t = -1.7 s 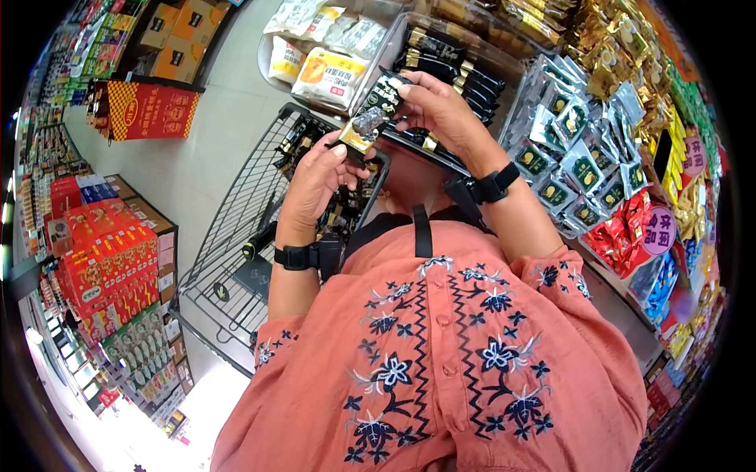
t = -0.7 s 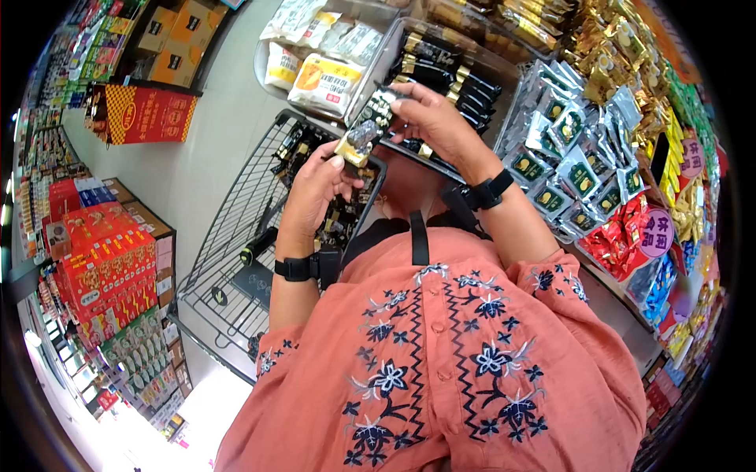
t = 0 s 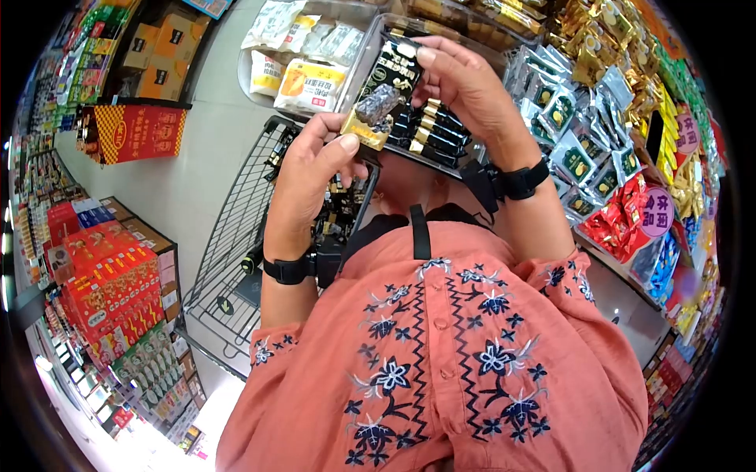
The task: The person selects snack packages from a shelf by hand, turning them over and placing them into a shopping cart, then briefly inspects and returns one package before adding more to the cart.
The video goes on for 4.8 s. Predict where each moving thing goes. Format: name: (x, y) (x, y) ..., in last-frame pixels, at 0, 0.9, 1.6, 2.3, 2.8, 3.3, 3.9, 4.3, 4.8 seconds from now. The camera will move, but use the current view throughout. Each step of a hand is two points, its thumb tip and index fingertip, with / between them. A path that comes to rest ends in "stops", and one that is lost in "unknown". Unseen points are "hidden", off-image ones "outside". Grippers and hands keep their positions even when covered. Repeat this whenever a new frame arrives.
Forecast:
black and gold snack packet: (383, 94) (359, 112) (362, 110) (394, 102) (403, 76) hidden hidden hidden hidden
left hand: (354, 136)/(356, 125) (346, 163)/(344, 149) (347, 158)/(347, 148) (374, 117)/(372, 100) (331, 141)/(323, 126) (330, 162)/(324, 150) (328, 171)/(324, 162) (326, 174)/(323, 165) (325, 180)/(323, 174)
right hand: (426, 52)/(407, 48) (387, 52)/(368, 56) (386, 53)/(369, 59) (415, 108)/(406, 86) (417, 85)/(418, 72) (418, 69)/(420, 56) (412, 67)/(417, 54) (408, 65)/(415, 55) (407, 63)/(414, 53)

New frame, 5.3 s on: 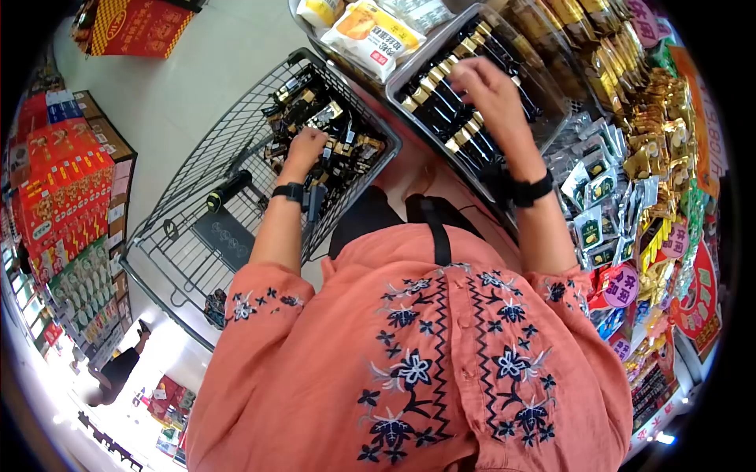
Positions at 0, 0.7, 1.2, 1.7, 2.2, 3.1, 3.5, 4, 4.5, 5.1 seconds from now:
black and gold snack packet: hidden hidden (320, 115) (415, 110) (529, 144) (546, 169) (519, 133) (513, 122) (502, 116) (518, 62)
left hand: (327, 134)/(323, 137) (357, 134)/(342, 129) (312, 117)/(319, 105) (392, 104)/(401, 91) (493, 128)/(488, 100) (539, 164)/(517, 105) (526, 119)/(515, 112) (508, 99)/(492, 101) (495, 92)/(480, 95) (510, 77)/(503, 49)
right hand: (459, 69)/(454, 71) (420, 121)/(417, 125) (385, 119)/(375, 109) (456, 125)/(436, 96) (569, 182)/(550, 142) (565, 173)/(538, 168) (533, 143)/(500, 142) (549, 145)/(517, 130) (531, 141)/(507, 129) (507, 111)/(496, 104)

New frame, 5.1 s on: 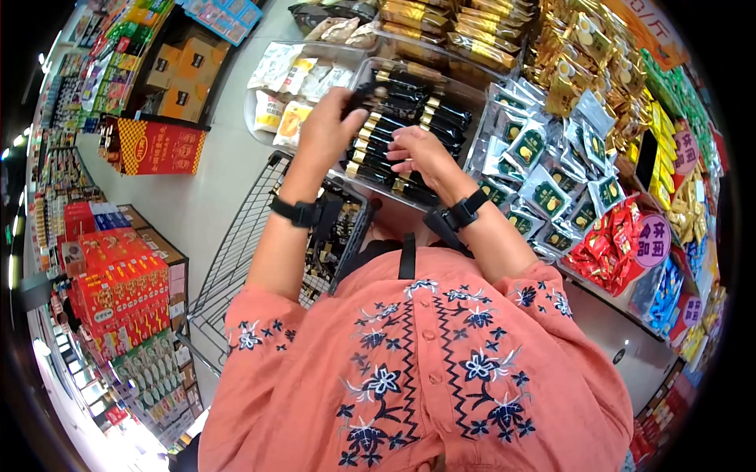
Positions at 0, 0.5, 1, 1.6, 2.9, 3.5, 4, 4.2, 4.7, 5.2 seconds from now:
black and gold snack packet: (364, 98) (394, 101) (389, 104) hidden hidden hidden hidden hidden hidden hidden
black and gold snack packet: hidden hidden hidden hidden hidden (253, 193) (316, 174) (320, 163) (348, 197) (323, 182)
left hand: (362, 113)/(350, 97) (390, 112)/(396, 105) (382, 110)/(384, 107) (278, 173)/(278, 174) (359, 217)/(351, 212) (253, 195)/(257, 190) (282, 170)/(300, 161) (301, 145)/(327, 137) (422, 147)/(413, 138) (368, 145)/(372, 140)
right hand: (395, 136)/(392, 135) (411, 129)/(419, 124) (405, 125)/(413, 120) (375, 100)/(359, 113) (185, 136)/(201, 157) (313, 156)/(313, 158) (332, 185)/(330, 182) (350, 180)/(339, 178) (380, 214)/(363, 201) (361, 197)/(349, 193)

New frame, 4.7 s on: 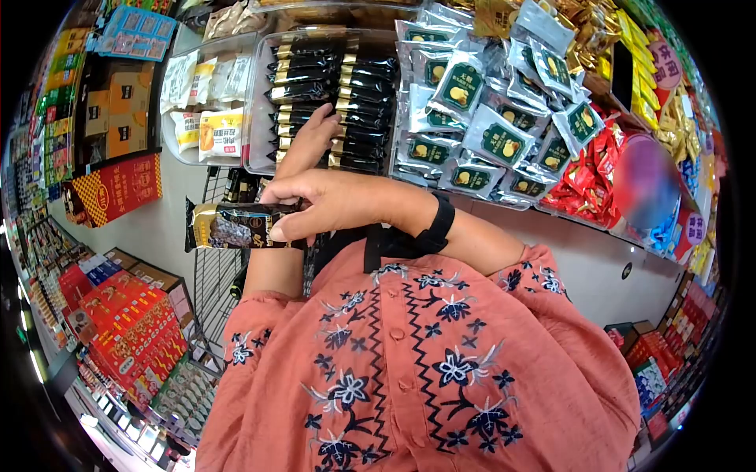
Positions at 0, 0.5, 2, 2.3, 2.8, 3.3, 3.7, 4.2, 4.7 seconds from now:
black and gold snack packet: (242, 225) (213, 220) (210, 204) (217, 192) (227, 183) (230, 181) (223, 175) (269, 141) (289, 107)
left hand: (338, 118)/(331, 108) (273, 141)/(282, 130) (174, 221)/(182, 209) (176, 208)/(184, 195) (184, 194)/(190, 180) (194, 188)/(197, 175) (200, 199)/(202, 182) (209, 187)/(204, 172) (219, 217)/(221, 208)
right hand: (276, 236)/(266, 218) (249, 226)/(249, 215) (213, 173)/(227, 187) (232, 160)/(241, 173) (243, 161)/(247, 164) (242, 163)/(246, 166) (229, 138)/(232, 140) (280, 147)/(282, 125) (300, 115)/(298, 100)

